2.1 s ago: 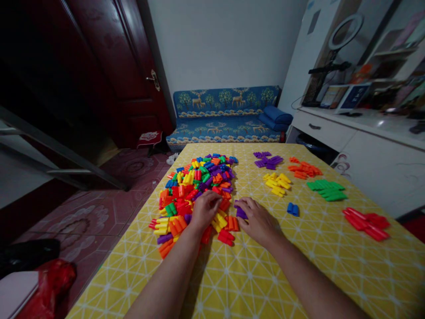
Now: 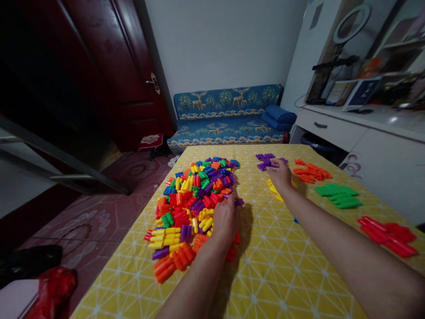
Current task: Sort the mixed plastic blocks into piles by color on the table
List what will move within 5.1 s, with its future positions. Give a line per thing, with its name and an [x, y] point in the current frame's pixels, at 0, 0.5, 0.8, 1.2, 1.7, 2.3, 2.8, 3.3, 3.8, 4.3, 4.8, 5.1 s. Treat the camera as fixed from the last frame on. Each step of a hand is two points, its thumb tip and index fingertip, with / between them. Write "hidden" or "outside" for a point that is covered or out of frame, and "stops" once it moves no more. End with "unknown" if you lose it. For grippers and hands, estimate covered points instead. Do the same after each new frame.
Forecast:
purple block: [239, 202] [243, 205] [253, 178] [252, 155] stops
orange block: [237, 237] [237, 237] [237, 237] [237, 237] [237, 237] [237, 237] [237, 237] [237, 237] [232, 237] [274, 195] hidden hidden
red block: hidden hidden hidden hidden hidden [237, 211] [239, 212] [242, 211] [245, 211] stops
left hand: [237, 207]/[240, 198] [236, 203]/[237, 197] [237, 205]/[238, 194] [228, 209]/[227, 193] [228, 200]/[231, 189] [239, 202]/[244, 201] [237, 202]/[241, 192] [230, 197]/[233, 193] [227, 198]/[232, 195] [247, 218]/[250, 207] [247, 215]/[248, 208] [243, 207]/[245, 204]
right hand: [267, 167]/[269, 161] [241, 210]/[239, 199] [251, 180]/[252, 175] [249, 204]/[249, 199] [245, 211]/[246, 201] [240, 214]/[239, 200] [238, 217]/[240, 202] unknown

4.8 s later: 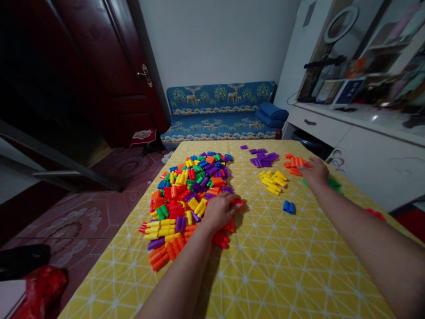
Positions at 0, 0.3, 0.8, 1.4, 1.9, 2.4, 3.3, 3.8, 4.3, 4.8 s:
red block: [238, 203] [239, 201] [242, 209] [248, 205] [339, 216] [341, 218] [344, 223] stops
purple block: [228, 190] [228, 190] [228, 190] [228, 190] [228, 190] [228, 190] [234, 196] [242, 201] [254, 161] hidden
left hand: [240, 205]/[241, 199] [237, 198]/[238, 195] [238, 200]/[238, 195] [238, 204]/[239, 201] [235, 204]/[238, 202] [234, 203]/[238, 202] [230, 200]/[236, 195] [239, 200]/[234, 209] [235, 203]/[238, 205] [232, 192]/[233, 200]

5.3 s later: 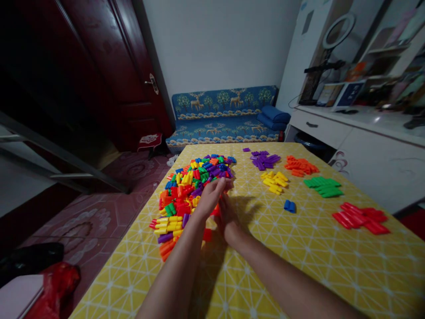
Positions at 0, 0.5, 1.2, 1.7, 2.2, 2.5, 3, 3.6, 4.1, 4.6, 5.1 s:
yellow block: hidden hidden hidden hidden hidden hidden [223, 189] [234, 192] [241, 187] hidden hidden
orange block: hidden hidden hidden [228, 196] [226, 200] [226, 198] [224, 200] [224, 199] [238, 222] [225, 197] [230, 195]
left hand: [225, 178]/[233, 183] [227, 200]/[225, 187] [228, 198]/[229, 195] [230, 203]/[229, 188] [227, 205]/[221, 191] [223, 206]/[221, 193] [221, 192]/[220, 187] [235, 200]/[229, 191] [248, 220]/[246, 216] [229, 204]/[223, 185] [236, 200]/[231, 189]
right hand: [215, 213]/[214, 195] [240, 195]/[239, 190] [232, 201]/[228, 186] [237, 195]/[236, 192] unknown

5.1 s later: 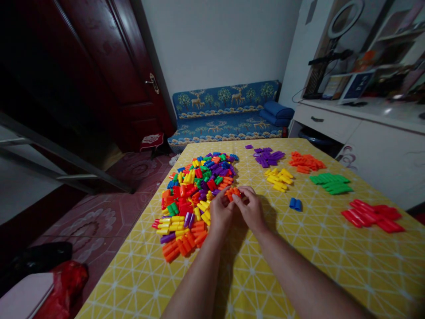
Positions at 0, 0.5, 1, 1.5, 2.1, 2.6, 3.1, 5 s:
orange block: [233, 193] [257, 184] [304, 168] hidden hidden hidden hidden hidden
orange block: hidden hidden hidden hidden [238, 198] [246, 197] [244, 193] [303, 165]
left hand: [240, 198]/[234, 187] [238, 205]/[244, 195] [236, 206]/[242, 192] [233, 202]/[238, 191] [233, 195]/[234, 191] [245, 203]/[242, 191] [244, 202]/[241, 190] [239, 203]/[246, 194]
right hand: [234, 194]/[235, 191] [259, 181]/[258, 178] [300, 154]/[304, 155] [242, 210]/[236, 191] [238, 201]/[238, 199] [247, 195]/[247, 190] [246, 195]/[245, 185] [301, 161]/[299, 160]

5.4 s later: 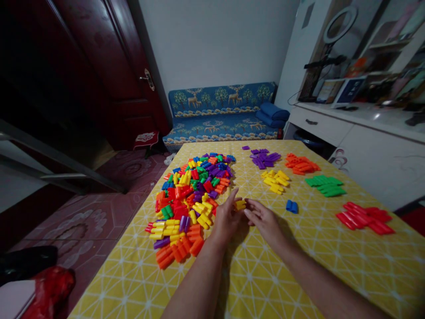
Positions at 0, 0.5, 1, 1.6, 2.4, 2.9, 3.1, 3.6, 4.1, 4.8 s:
yellow block: [240, 205] [248, 208] [262, 196] [272, 187] stops
red block: hidden hidden hidden hidden [224, 210] [244, 201] [251, 215] [255, 210] [261, 200] [268, 189]
purple block: hidden hidden hidden hidden hidden [221, 199] [221, 199] [221, 199] [225, 200] [229, 202]
left hand: [242, 211]/[238, 189] [251, 213]/[250, 205] [242, 208]/[246, 200] [243, 210]/[249, 207] [218, 199]/[216, 191] [241, 207]/[247, 205] [244, 215]/[253, 214] [242, 213]/[250, 212] [228, 203]/[232, 199] [227, 204]/[231, 195]
right hand: [245, 211]/[243, 202] [250, 208]/[246, 203] [264, 200]/[266, 193] [254, 205]/[254, 192] [253, 209]/[251, 200] [253, 207]/[249, 197] [253, 207]/[248, 201] [252, 211]/[256, 223] [252, 201]/[248, 192] [242, 214]/[239, 198]

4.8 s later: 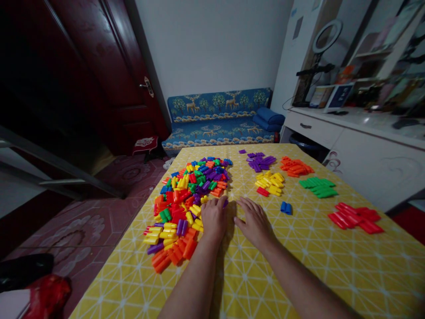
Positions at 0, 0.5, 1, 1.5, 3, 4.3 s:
purple block: [225, 204] [235, 207] [253, 197] [244, 172] hidden hidden
left hand: [223, 207]/[227, 197] [235, 212]/[233, 198] [235, 213]/[237, 210] [235, 213]/[237, 211] [214, 199]/[211, 187] [222, 204]/[216, 188]
right hand: [238, 216]/[235, 201] [237, 208]/[232, 202] [254, 196]/[255, 193] [249, 178]/[247, 171] [239, 217]/[233, 208] [224, 236]/[219, 233]

